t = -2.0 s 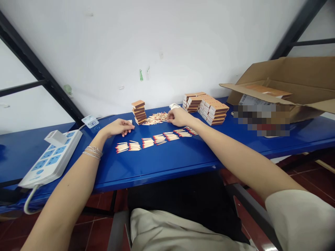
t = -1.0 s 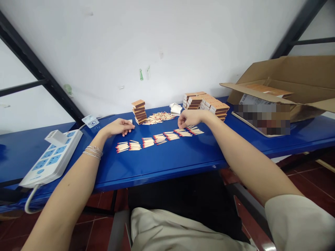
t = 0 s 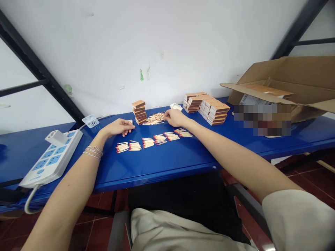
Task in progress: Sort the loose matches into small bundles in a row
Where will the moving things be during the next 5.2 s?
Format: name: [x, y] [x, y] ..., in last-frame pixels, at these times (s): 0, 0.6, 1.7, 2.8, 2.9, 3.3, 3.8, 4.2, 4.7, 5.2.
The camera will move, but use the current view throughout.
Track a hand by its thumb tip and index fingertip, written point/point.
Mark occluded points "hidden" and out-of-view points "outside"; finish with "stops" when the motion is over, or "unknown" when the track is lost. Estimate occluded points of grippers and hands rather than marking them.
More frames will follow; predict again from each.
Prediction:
red-tipped wooden match: [163, 121] [165, 129] hidden hidden hidden hidden hidden hidden hidden hidden
red-tipped wooden match: hidden hidden hidden [150, 126] [145, 134] [146, 139] [146, 139] [146, 139] hidden hidden
red-tipped wooden match: hidden hidden hidden hidden hidden hidden hidden [151, 126] [133, 136] [134, 141]
right hand: [165, 119]/[165, 120] [171, 128]/[171, 130] [163, 132]/[161, 133] [155, 128]/[154, 129] [154, 133]/[152, 135] [155, 130]/[153, 131] [156, 125]/[154, 126] [158, 126]/[157, 126] [141, 137]/[140, 138] [149, 126]/[146, 127]

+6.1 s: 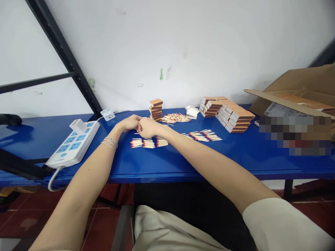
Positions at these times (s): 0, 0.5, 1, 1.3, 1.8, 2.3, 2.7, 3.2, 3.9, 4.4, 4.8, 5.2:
red-tipped wooden match: hidden hidden hidden [161, 125] [159, 125] [158, 125] [152, 126] [144, 126] [137, 137] stops
red-tipped wooden match: hidden hidden hidden hidden hidden hidden hidden hidden hidden [162, 124] [149, 130] [148, 137]
left hand: [141, 128]/[147, 127] [145, 128]/[147, 128] [149, 126]/[147, 128] [150, 125]/[147, 127] [150, 125]/[147, 127] [150, 125]/[146, 128] [151, 125]/[147, 127] [146, 128]/[146, 128] [147, 128]/[146, 127] [150, 124]/[146, 127] stops
right hand: [143, 133]/[142, 134] [145, 133]/[143, 134] [150, 136]/[147, 137] [164, 122]/[162, 122] [162, 123]/[160, 124] [162, 124]/[161, 124] [161, 124]/[159, 124] [148, 126]/[144, 127] [147, 126]/[144, 127] [167, 123]/[164, 123] [155, 131]/[153, 132] [149, 133]/[147, 134]

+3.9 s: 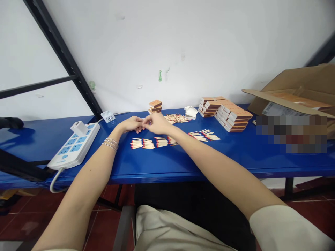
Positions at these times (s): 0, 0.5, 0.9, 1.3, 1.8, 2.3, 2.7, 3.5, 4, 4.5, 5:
red-tipped wooden match: hidden [162, 125] [149, 131] [148, 138] [148, 138] [148, 138] [148, 138] hidden hidden hidden hidden
red-tipped wooden match: hidden hidden hidden hidden hidden [160, 128] [158, 136] stops
red-tipped wooden match: hidden hidden hidden hidden hidden hidden hidden hidden hidden [172, 120] [182, 133]
right hand: [147, 127]/[144, 128] [166, 124]/[164, 124] [155, 132]/[153, 133] [149, 134]/[147, 135] [168, 124]/[166, 124] [164, 127]/[162, 128] [161, 131]/[160, 131] [173, 132]/[171, 131] [176, 123]/[174, 121] [176, 123]/[175, 120] [184, 134]/[184, 130]

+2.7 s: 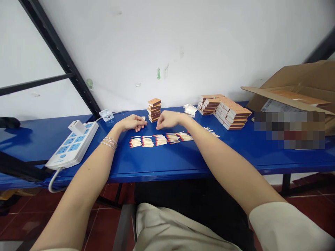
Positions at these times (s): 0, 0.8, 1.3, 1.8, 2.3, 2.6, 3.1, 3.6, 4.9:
red-tipped wooden match: hidden hidden hidden [171, 118] [181, 131] [181, 131] hidden hidden hidden
red-tipped wooden match: hidden hidden hidden hidden hidden hidden [179, 117] [187, 124] hidden
right hand: [160, 129]/[159, 129] [172, 131]/[170, 129] [175, 122]/[173, 119] [176, 122]/[174, 118] [183, 133]/[183, 129] [167, 125]/[167, 124] [182, 119]/[177, 118] [188, 123]/[184, 121] [176, 117]/[173, 119]

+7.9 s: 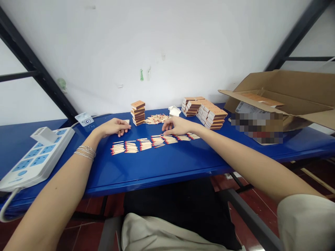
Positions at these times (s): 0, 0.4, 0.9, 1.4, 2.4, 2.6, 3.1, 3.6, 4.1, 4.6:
red-tipped wooden match: hidden hidden hidden hidden [153, 121] [141, 124] [119, 139] [118, 142] stops
left hand: [133, 129]/[130, 131] [133, 128]/[129, 131] [133, 129]/[129, 131] [132, 128]/[129, 131] [133, 129]/[129, 131] [133, 129]/[129, 131] [125, 121]/[119, 125] [126, 125]/[121, 128] stops
right hand: [164, 135]/[163, 132] [167, 135]/[164, 134] [162, 134]/[161, 135] [162, 124]/[161, 125] [156, 121]/[153, 121] [149, 123]/[144, 122] [123, 139]/[122, 139] [132, 134]/[129, 135] [154, 124]/[152, 125] [153, 126]/[150, 128]

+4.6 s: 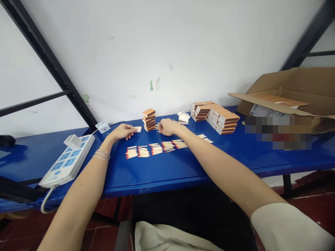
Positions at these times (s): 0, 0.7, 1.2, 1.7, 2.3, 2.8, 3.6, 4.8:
red-tipped wooden match: hidden [156, 125] [141, 142] [142, 146] stops
red-tipped wooden match: hidden hidden hidden hidden [160, 128] [154, 144] stops
red-tipped wooden match: hidden hidden hidden hidden hidden hidden [161, 125] [163, 137]
right hand: [163, 132]/[160, 133] [158, 127]/[153, 125] [145, 141]/[142, 141] [165, 130]/[162, 130] [166, 131]/[163, 130] [159, 136]/[157, 137] [166, 127]/[163, 126] [168, 138]/[165, 137]

